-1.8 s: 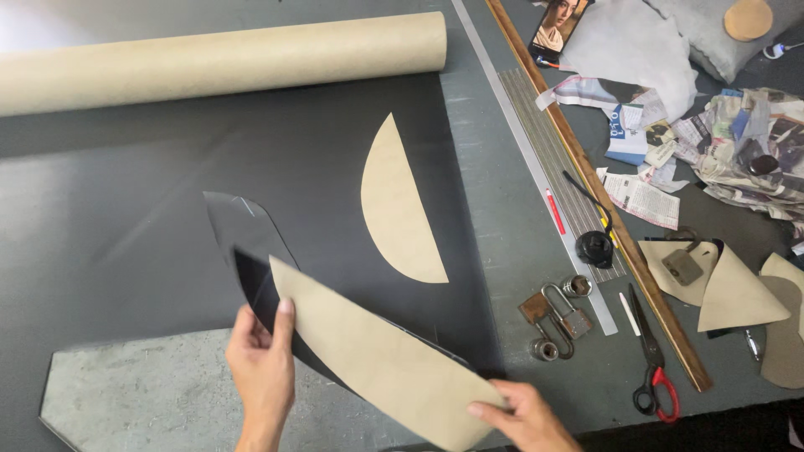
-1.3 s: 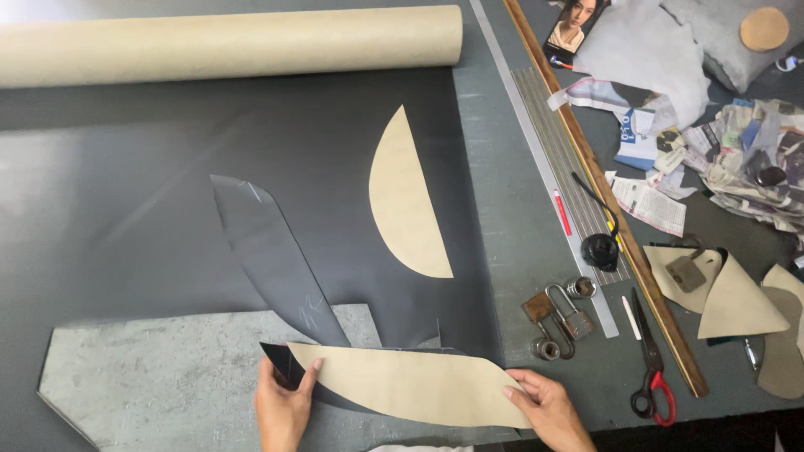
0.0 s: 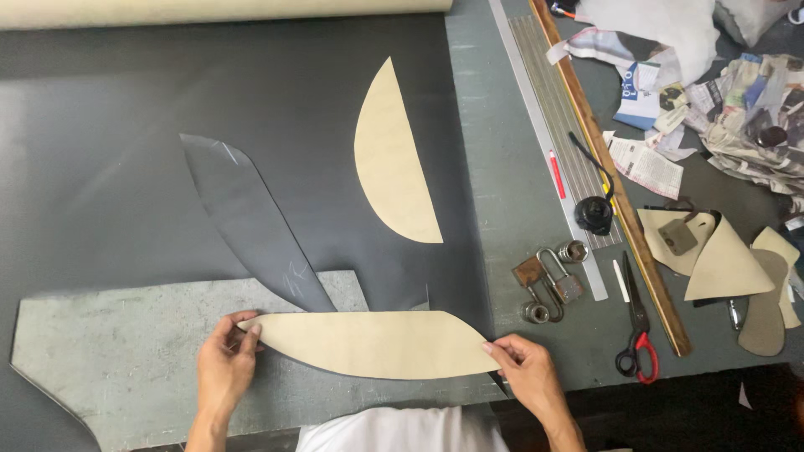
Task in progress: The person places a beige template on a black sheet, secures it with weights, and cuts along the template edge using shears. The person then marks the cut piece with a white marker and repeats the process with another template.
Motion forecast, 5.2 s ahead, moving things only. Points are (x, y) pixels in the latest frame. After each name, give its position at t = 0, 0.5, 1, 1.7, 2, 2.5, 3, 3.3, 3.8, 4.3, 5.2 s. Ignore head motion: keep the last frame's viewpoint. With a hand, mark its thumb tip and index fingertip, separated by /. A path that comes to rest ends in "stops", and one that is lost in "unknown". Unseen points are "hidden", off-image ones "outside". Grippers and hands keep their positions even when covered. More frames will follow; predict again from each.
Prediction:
stacked beige and black leaf-shaped pieces: (371, 344) (370, 342) (371, 340) (369, 342) (373, 343) (230, 327) stops
beige half-moon template: (392, 157) (392, 157) (392, 157) (392, 157) (392, 157) (392, 157) (394, 154) (313, 126) (314, 136) stops
long beige template with black reverse: (249, 220) (249, 220) (249, 220) (249, 220) (249, 220) (249, 220) (249, 220) (249, 220) (243, 235) (436, 262) (457, 328)
left hand: (257, 329)/(257, 314) (246, 322)/(244, 315) (244, 326)/(245, 315) (241, 334)/(241, 323) (241, 337)/(242, 325) (105, 278)/(99, 262) (393, 215)/(382, 179) (319, 192)/(291, 158) (241, 234)/(238, 214) (417, 250)/(423, 243) (465, 311)/(513, 314)
right hand: (487, 349)/(487, 353) (490, 355)/(487, 344) (493, 356)/(490, 333) (495, 356)/(494, 335) (494, 363)/(492, 337) (412, 386)/(403, 360) (450, 364)/(448, 344) (444, 374)/(441, 355) (446, 350)/(443, 325) (463, 339)/(489, 271) (513, 351)/(531, 297)

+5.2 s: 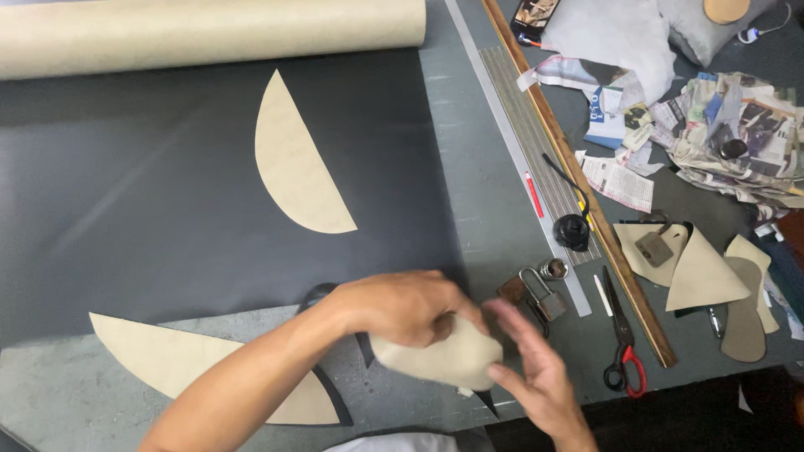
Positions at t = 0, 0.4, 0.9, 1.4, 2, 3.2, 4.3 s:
long beige template with black reverse: (427, 349) (446, 294) (438, 274) (434, 248) stops
left hand: (441, 328)/(487, 328) (435, 259)/(445, 235) (424, 263)/(422, 218) (418, 248)/(401, 193) (415, 246)/(410, 211) (417, 256)/(407, 208) (408, 215)/(411, 187)
right hand: (493, 363)/(508, 308) (459, 337)/(464, 318) (447, 350)/(462, 316) (441, 350)/(463, 311) (443, 346)/(471, 306) (443, 347)/(473, 300) (444, 341)/(476, 296)

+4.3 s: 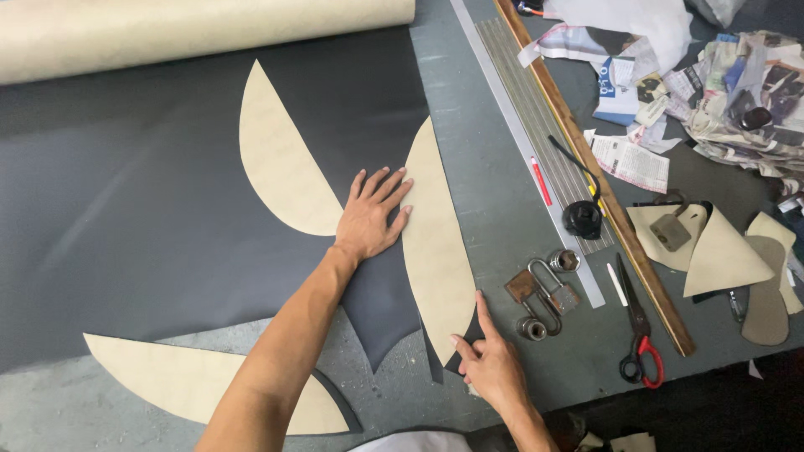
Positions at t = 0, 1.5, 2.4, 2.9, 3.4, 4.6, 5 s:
right hand: (452, 342)/(485, 292) (449, 345)/(481, 294) (453, 339)/(479, 291) (454, 336)/(479, 291) (453, 337)/(478, 292) (452, 337)/(471, 293) (453, 337)/(461, 299)

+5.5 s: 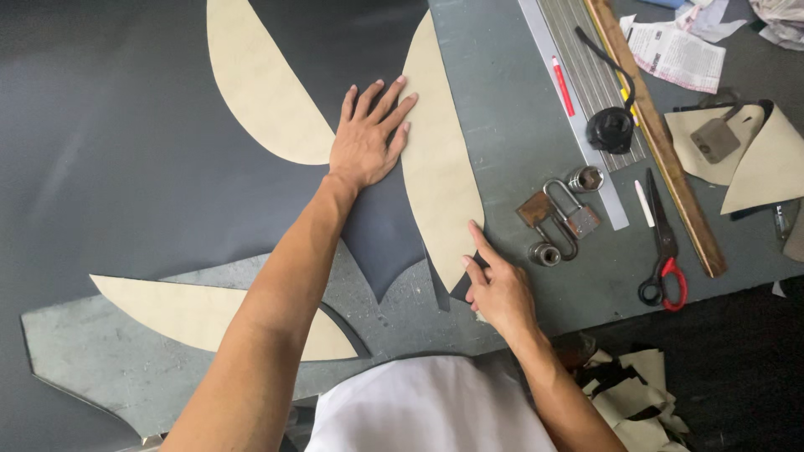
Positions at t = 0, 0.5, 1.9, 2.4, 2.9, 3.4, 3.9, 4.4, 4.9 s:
long beige template with black reverse: (441, 153) (444, 156) (430, 174) (430, 173) (429, 175) (426, 168) stops
rusty brown padlock: (539, 215) (539, 215) (465, 150) (452, 143) stops
silver padlock: (577, 215) (577, 215) (577, 215) (577, 215) (577, 215) (577, 215) (566, 208) (516, 221) (450, 203)
steel socket: (544, 254) (546, 254) hidden (467, 107) (426, 82) (419, 65) stops
left hand: (406, 127)/(414, 96) (408, 126)/(415, 91) (404, 119)/(413, 83) (406, 117)/(417, 77) (408, 116)/(417, 78) (401, 119)/(411, 80) (415, 153)/(411, 116) (448, 248)/(446, 222) (448, 249)/(446, 223)
right hand: (461, 264)/(471, 223) (533, 259)/(542, 236) (466, 167)/(468, 128) (466, 47)/(454, 86) (422, 61)/(418, 30) (597, 113)/(607, 83) (555, 221)/(588, 180) (510, 232)/(522, 201) (461, 193)/(469, 157)

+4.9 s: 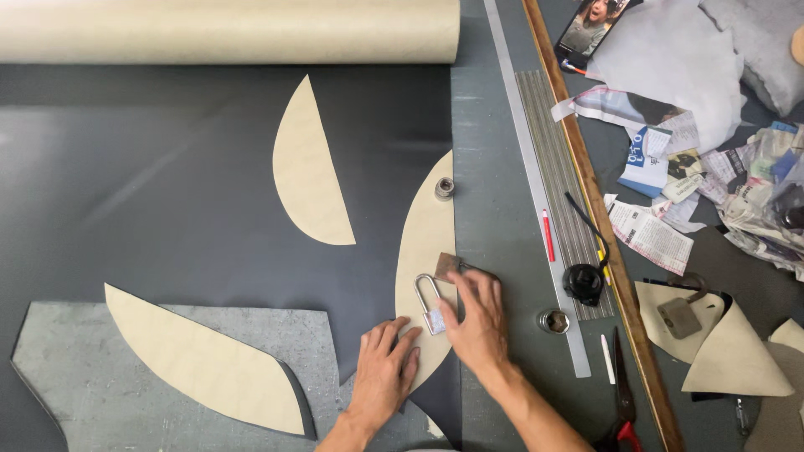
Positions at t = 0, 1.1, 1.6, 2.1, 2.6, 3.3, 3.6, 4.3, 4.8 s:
shears with red and black handles: (624, 402) (624, 402) (616, 405) (586, 448) outside outside outside outside (358, 449)
left hand: (415, 354)/(418, 330) (409, 352)/(410, 328) (408, 359)/(413, 335) (389, 370)/(403, 354) (378, 382)/(391, 368) stops
right hand: (438, 305)/(450, 275) (581, 380)/(582, 365) outside/(622, 430) outside outside outside outside outside outside

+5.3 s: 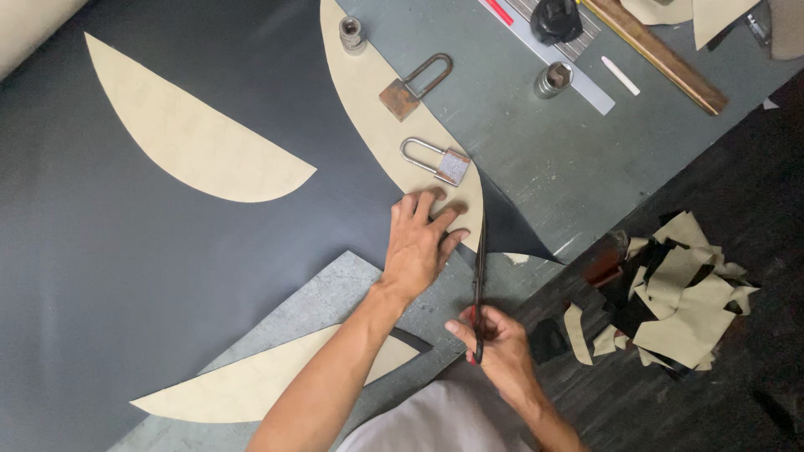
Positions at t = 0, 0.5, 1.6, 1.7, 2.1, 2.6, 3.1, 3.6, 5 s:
shears with red and black handles: (480, 288) (487, 273) (501, 246) (502, 244) (508, 236) (516, 226) (521, 217) (545, 206) (536, 234)
black triangular offcut: hidden hidden hidden hidden hidden hidden (519, 209) (519, 209) (543, 237)
left hand: (466, 237)/(463, 211) (467, 235)/(463, 209) (468, 231)/(467, 203) (469, 230)/(467, 203) (472, 227)/(470, 200) (473, 224)/(472, 197) (475, 223)/(474, 196) (477, 215)/(478, 190) (478, 178)/(447, 142)
right hand: (450, 328)/(460, 325) (462, 314)/(471, 311) (483, 291)/(492, 286) (485, 291)/(494, 286) (496, 282)/(506, 275) (508, 273)/(517, 265) (517, 268)/(526, 261) (532, 246)/(539, 245) (540, 277)/(545, 266)

